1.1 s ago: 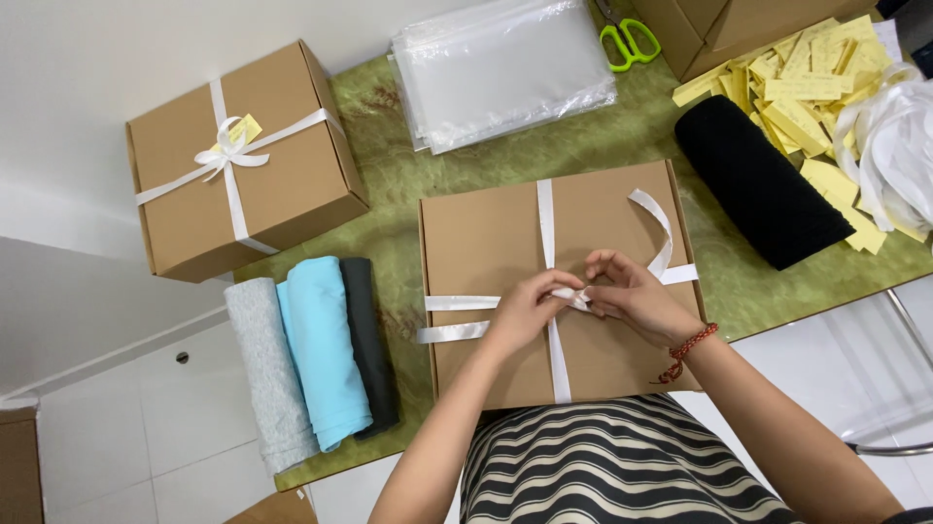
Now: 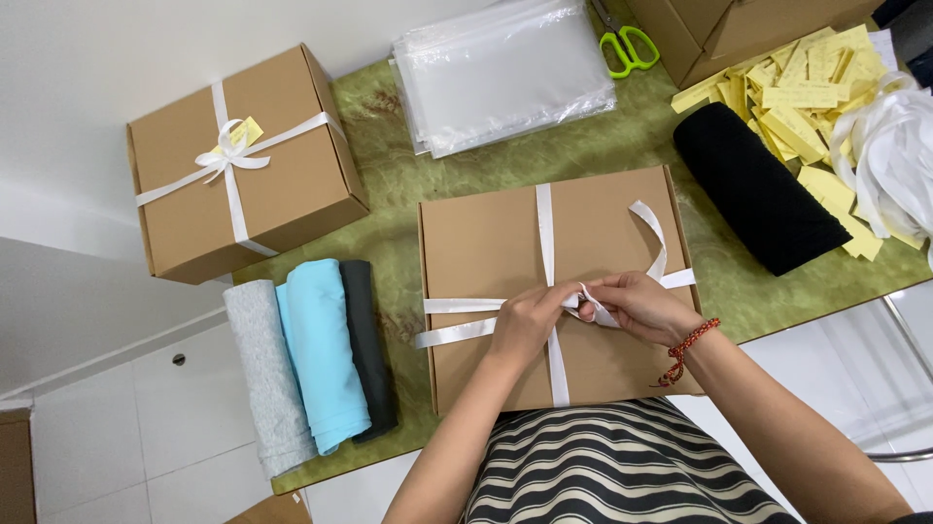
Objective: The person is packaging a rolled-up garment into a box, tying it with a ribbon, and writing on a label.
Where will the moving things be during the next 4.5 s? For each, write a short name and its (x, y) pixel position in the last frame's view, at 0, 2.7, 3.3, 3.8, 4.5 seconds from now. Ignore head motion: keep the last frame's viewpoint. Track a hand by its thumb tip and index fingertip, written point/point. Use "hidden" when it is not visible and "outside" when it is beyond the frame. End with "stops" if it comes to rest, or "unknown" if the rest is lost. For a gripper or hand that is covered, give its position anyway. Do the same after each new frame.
white satin ribbon: (579, 300) (556, 288) (553, 286) stops
left hand: (561, 295)/(578, 290) (670, 421)/(676, 404) (526, 231)/(521, 235) (421, 232)/(411, 244) (566, 264)/(554, 229)
right hand: (588, 289)/(578, 292) (627, 252)/(623, 239) (622, 252)/(616, 238) (618, 252)/(611, 236) (520, 355)/(518, 336)

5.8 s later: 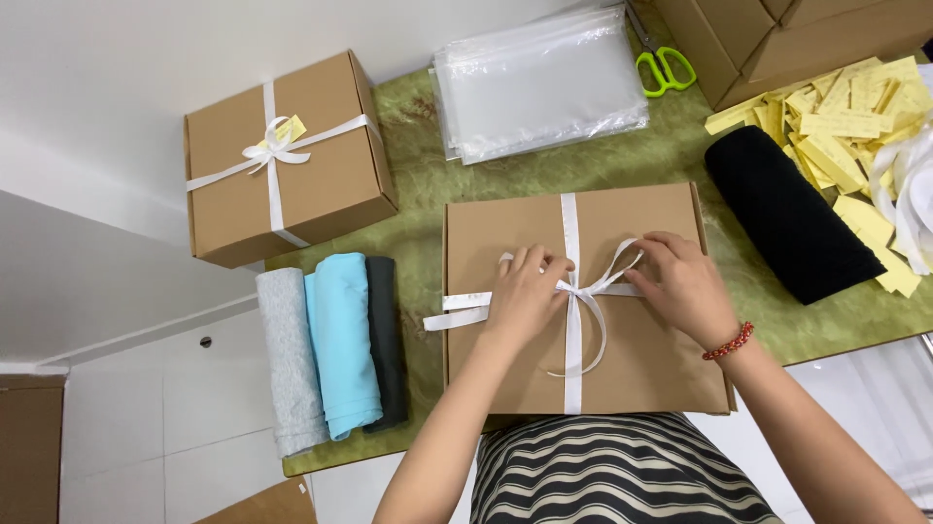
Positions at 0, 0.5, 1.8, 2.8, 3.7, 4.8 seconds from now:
brown cardboard box: (580, 300) (580, 300) (588, 292) (614, 304) stops
white satin ribbon: (579, 293) (582, 290) (576, 287) (607, 295) stops
yellow paper label: hidden hidden hidden (853, 233) (916, 233) (768, 238)
yellow pencil: hidden hidden hidden (840, 201) (840, 201) (782, 204)
left hand: (558, 295)/(562, 268) (540, 308)/(536, 280) (648, 277)/(647, 276) (839, 236)/(827, 236) (878, 247)/(861, 231) (746, 246)/(726, 242)
right hand: (632, 278)/(638, 245) (587, 315)/(604, 289) (686, 315)/(687, 279) (838, 278)/(848, 243) (908, 231)/(909, 219) (795, 252)/(788, 250)

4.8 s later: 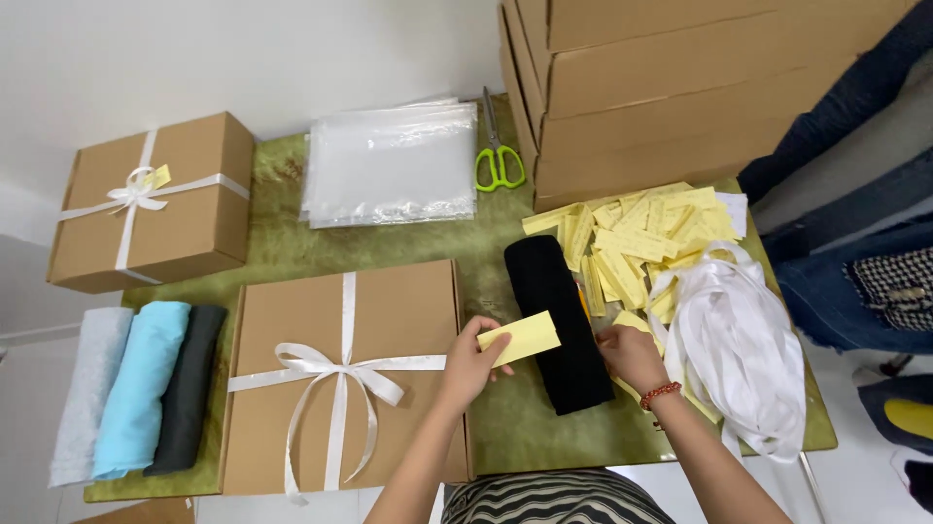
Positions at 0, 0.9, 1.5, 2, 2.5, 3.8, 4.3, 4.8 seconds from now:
brown cardboard box: (350, 378) (350, 378) (350, 378) (350, 378) (354, 369) (368, 372) (365, 362) (362, 360)
yellow paper label: (519, 338) (489, 327) (392, 339) (401, 331) (461, 318) (433, 302) stops
yellow pencil: (586, 304) (574, 293) (409, 300) (412, 298) (481, 293) (430, 272) (438, 276) (447, 289)
left hand: (506, 341)/(500, 333) (481, 353)/(477, 324) (361, 362)/(368, 344) (370, 345)/(367, 344) (379, 320)/(376, 278) (385, 322)/(371, 271) stops
right hand: (599, 351)/(600, 347) (574, 327)/(570, 325) (403, 337)/(420, 322) (408, 332)/(428, 324) (472, 322)/(489, 322) (453, 265)/(439, 276) (440, 267)/(445, 270) (444, 271)/(441, 268)

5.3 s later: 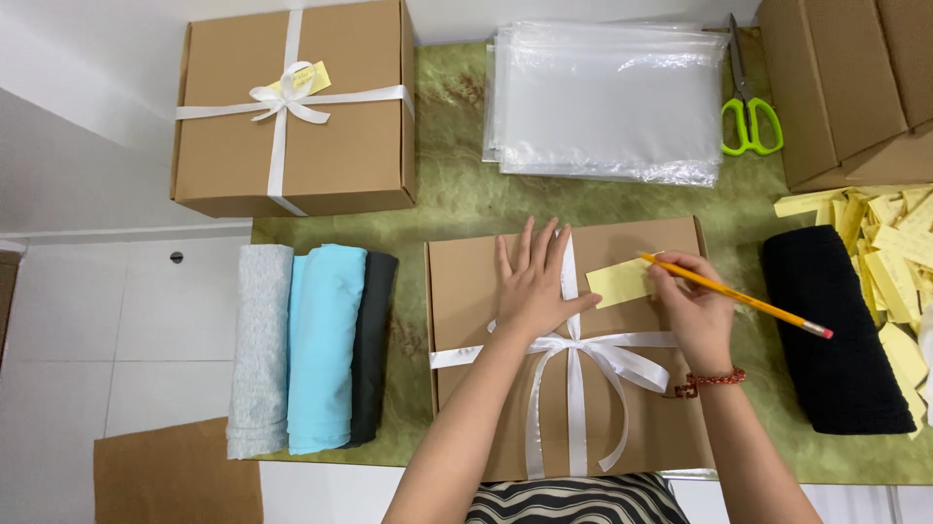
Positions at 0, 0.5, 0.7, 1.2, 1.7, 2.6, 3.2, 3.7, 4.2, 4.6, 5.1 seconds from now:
yellow pencil: (736, 295) (681, 292) (680, 292) (680, 292) (680, 292) (677, 293) (682, 290) (683, 292) (689, 291) (720, 287) (684, 300)
right hand: (654, 268)/(660, 259) (609, 285)/(610, 279) (608, 282)/(609, 276) (603, 285)/(600, 277) (604, 284)/(600, 277) (605, 285)/(601, 279) (607, 285)/(604, 279) (610, 285)/(607, 278) (612, 282)/(608, 276) (636, 276)/(635, 268) (615, 279)/(610, 273)

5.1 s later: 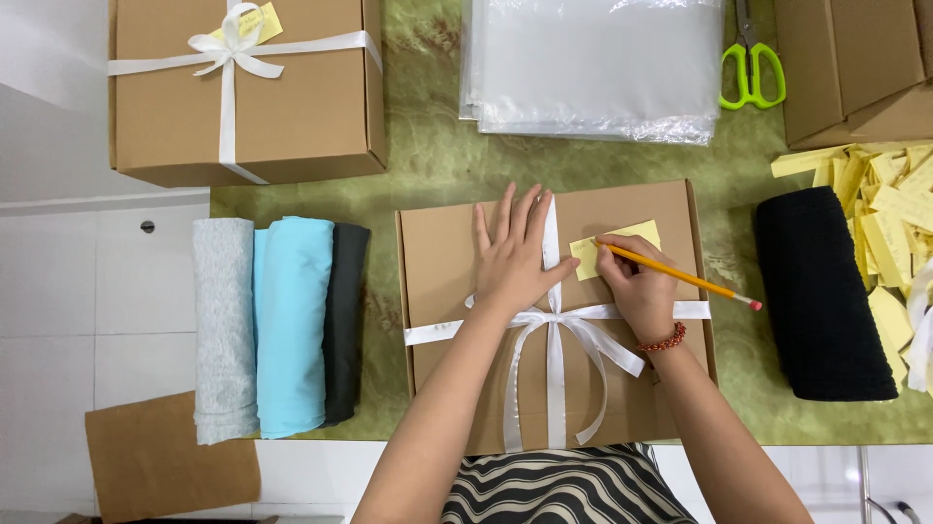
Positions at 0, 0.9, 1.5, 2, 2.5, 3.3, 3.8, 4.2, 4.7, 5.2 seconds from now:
yellow pencil: (676, 272) (691, 254) (684, 256) (688, 260) (691, 262) (695, 259) (695, 264) (706, 258) (708, 253) (716, 253)
right hand: (603, 249)/(598, 244) (611, 246)/(605, 241) (609, 249)/(604, 244) (613, 246)/(608, 241) (617, 246)/(612, 240) (621, 245)/(615, 241) (620, 243)/(615, 236) (630, 238)/(624, 232) (628, 239)/(623, 236) (637, 238)/(632, 234)

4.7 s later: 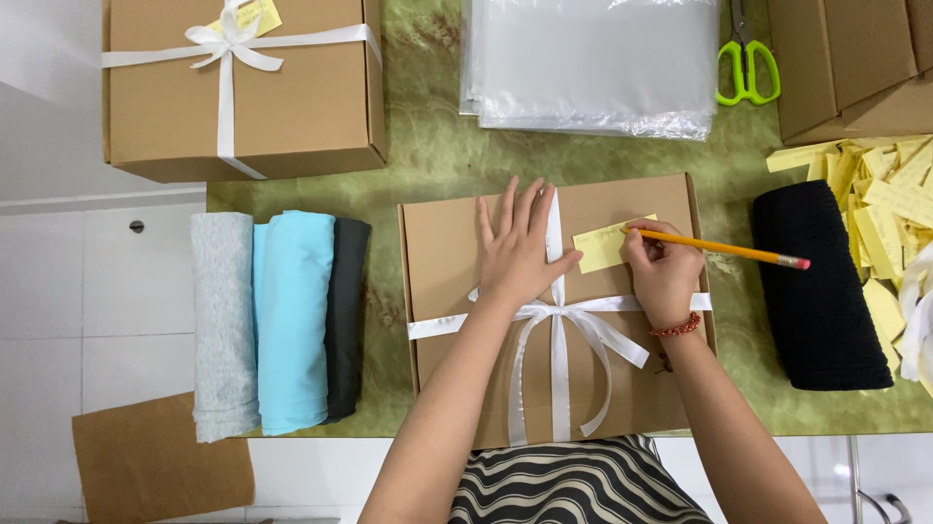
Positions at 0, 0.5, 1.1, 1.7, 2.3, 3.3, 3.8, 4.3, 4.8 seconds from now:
yellow pencil: (714, 246) (722, 246) (723, 246) (724, 253) (731, 251) (758, 248) (673, 261) (674, 265) (682, 261)
right hand: (634, 233)/(629, 229) (643, 232)/(638, 227) (646, 231)/(639, 226) (647, 229)/(642, 224) (653, 231)/(647, 225) (663, 225)/(659, 219) (594, 252)/(591, 247) (597, 251)/(592, 247) (602, 252)/(598, 249)

